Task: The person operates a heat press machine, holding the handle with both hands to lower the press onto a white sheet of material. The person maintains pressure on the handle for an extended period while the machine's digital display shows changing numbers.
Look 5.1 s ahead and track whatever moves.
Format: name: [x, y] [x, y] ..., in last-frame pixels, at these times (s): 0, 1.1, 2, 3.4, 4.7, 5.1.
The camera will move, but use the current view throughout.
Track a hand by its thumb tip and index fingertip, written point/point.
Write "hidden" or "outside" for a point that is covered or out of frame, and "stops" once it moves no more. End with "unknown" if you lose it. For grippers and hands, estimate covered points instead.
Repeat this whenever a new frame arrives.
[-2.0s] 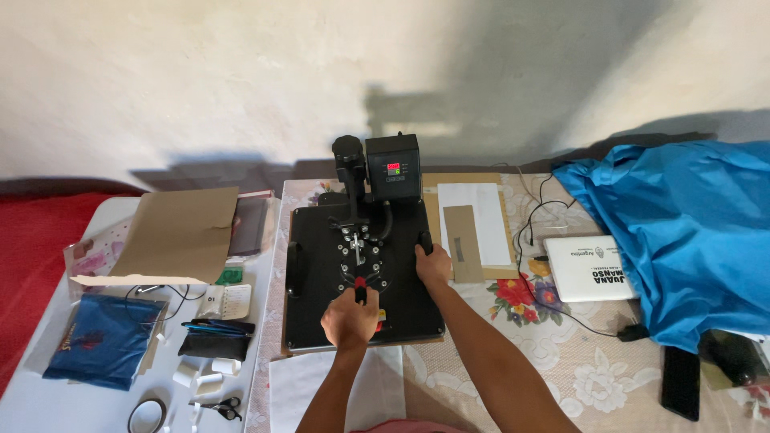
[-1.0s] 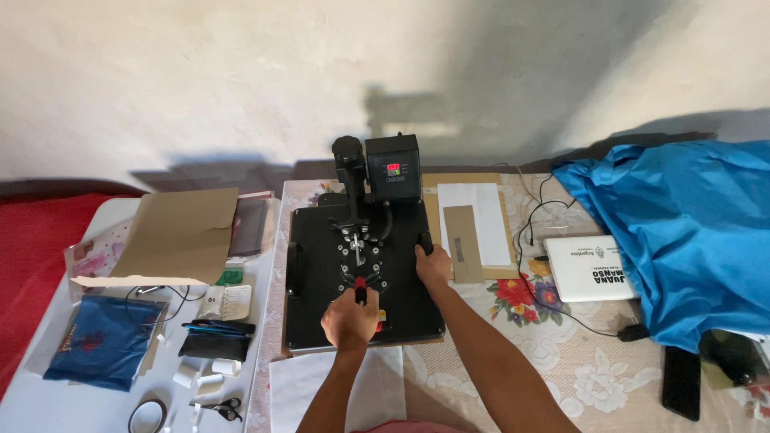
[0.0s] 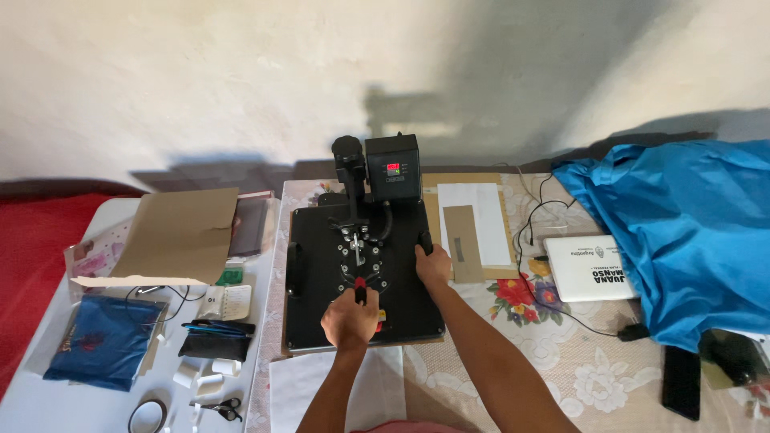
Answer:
left hand: [370, 292]/[363, 308] [370, 291]/[363, 308] [368, 290]/[363, 308] [367, 289]/[364, 308] [370, 292]/[360, 305] [383, 307]/[364, 298]

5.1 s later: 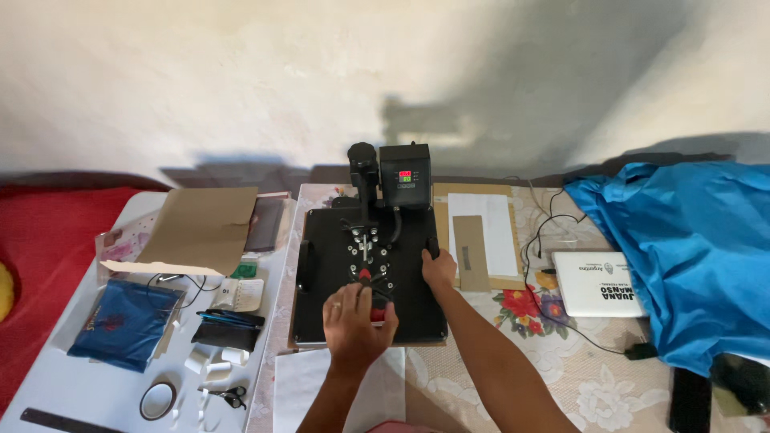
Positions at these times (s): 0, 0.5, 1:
black and red heat press lever handle: [365, 296] [365, 285] [357, 188]
left hand: [386, 300]/[369, 289] [390, 279]/[370, 284] [369, 171]/[359, 186]

